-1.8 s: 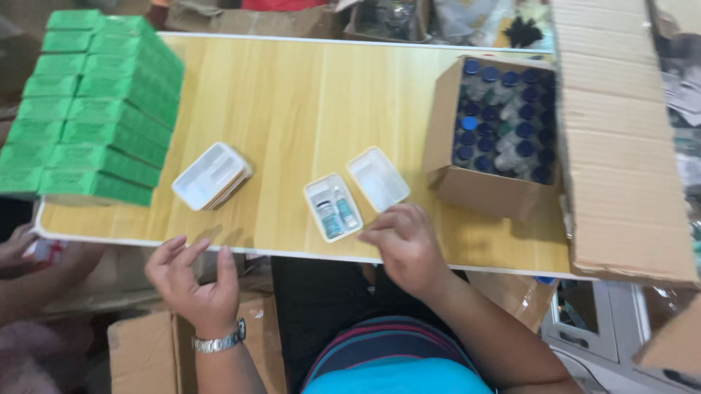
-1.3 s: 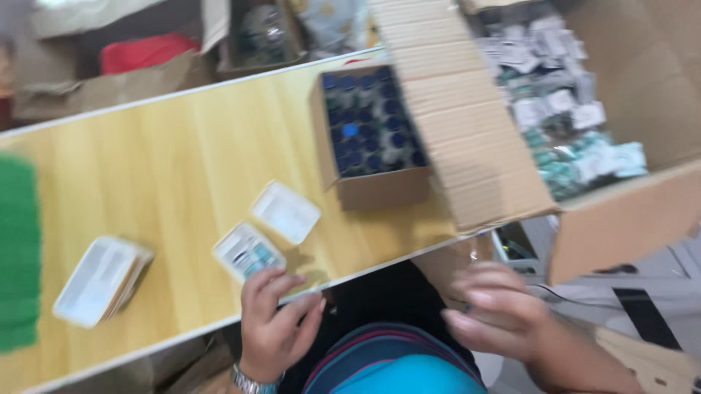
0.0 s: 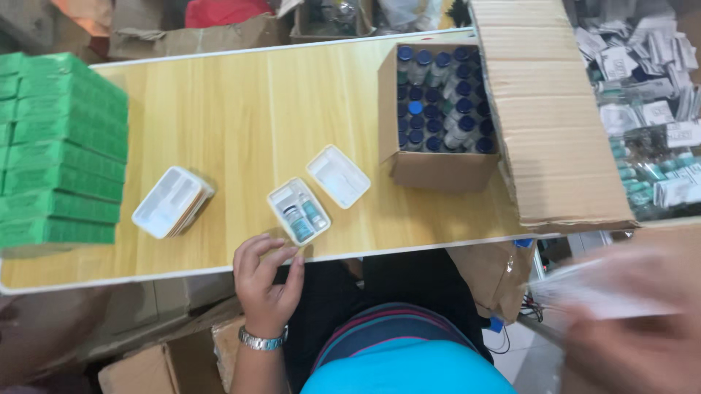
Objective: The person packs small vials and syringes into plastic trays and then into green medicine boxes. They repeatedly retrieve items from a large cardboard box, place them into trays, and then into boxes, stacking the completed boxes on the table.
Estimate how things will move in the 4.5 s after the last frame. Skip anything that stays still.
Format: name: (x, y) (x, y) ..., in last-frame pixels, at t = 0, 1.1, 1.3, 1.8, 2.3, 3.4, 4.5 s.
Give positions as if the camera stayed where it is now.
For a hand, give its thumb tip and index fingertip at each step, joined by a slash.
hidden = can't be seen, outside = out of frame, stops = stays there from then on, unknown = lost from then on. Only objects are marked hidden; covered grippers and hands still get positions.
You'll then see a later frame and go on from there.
folded white paper leaflet: (602, 290) (301, 202) (284, 197) stops
cardboard carton of green medicine boxes: (175, 361) (175, 361) (175, 361) outside outside outside outside
left hand: (301, 254)/(292, 249) (302, 251)/(269, 211) (249, 268)/(220, 246) (209, 343)/(199, 346) outside/(280, 380) (286, 361)/(260, 358) (284, 334)/(257, 322)
right hand: (488, 284)/(500, 229) (316, 248)/(311, 211) (310, 252)/(304, 219) (278, 331)/(289, 322) (253, 381)/(229, 382) (276, 393)/(255, 392) (286, 317)/(301, 306)

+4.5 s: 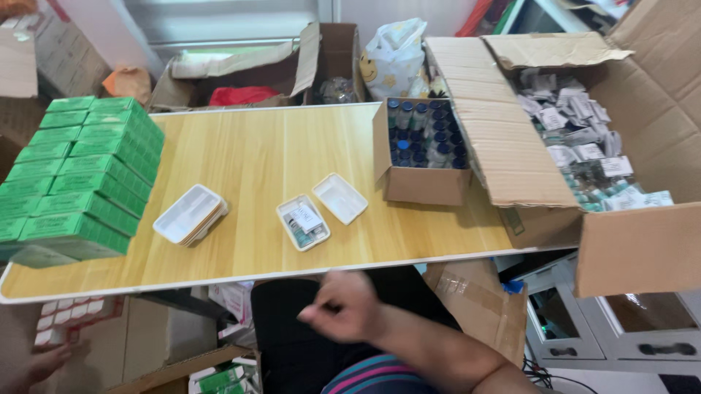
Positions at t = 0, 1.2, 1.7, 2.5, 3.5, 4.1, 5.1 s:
green ceftriaxone medicine box: hidden hidden hidden hidden outside (242, 325) (279, 321)
empty white plastic tray: (340, 198) (340, 198) (340, 198) (340, 198) (340, 198) (331, 195) (280, 218)
cardboard carton of green medicine boxes: (203, 374) (203, 374) (203, 374) outside outside stops
left hand: (277, 387)/(249, 375) outside (238, 385)/(232, 371) outside outside (235, 336)/(215, 308) (280, 332)/(248, 300)
right hand: (308, 318)/(322, 308) (347, 245)/(357, 246) (341, 236)/(354, 241) outside/(255, 393) (261, 359)/(251, 358) (350, 231)/(338, 210) (292, 318)/(292, 287)

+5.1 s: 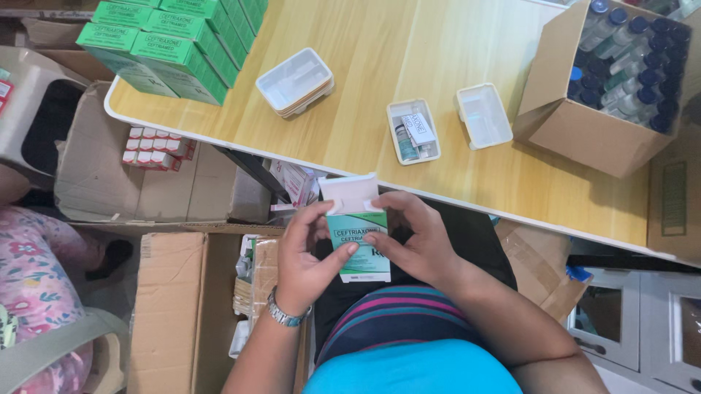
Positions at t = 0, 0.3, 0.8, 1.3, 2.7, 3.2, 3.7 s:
green ceftriaxone medicine box: (357, 238) (367, 238) (328, 207) (335, 216) (338, 224) (331, 233) (329, 236)
left hand: (356, 249)/(330, 206) (359, 253)/(348, 222) (313, 213)/(293, 183) (354, 247)/(306, 189) (333, 266)/(321, 200) (353, 280)/(294, 206) (359, 281)/(293, 211)
right hand: (371, 238)/(379, 206) (403, 224)/(407, 203) (382, 268)/(383, 224) (366, 257)/(373, 242) (368, 262)/(371, 255) (369, 277)/(373, 266) (367, 278)/(370, 275)

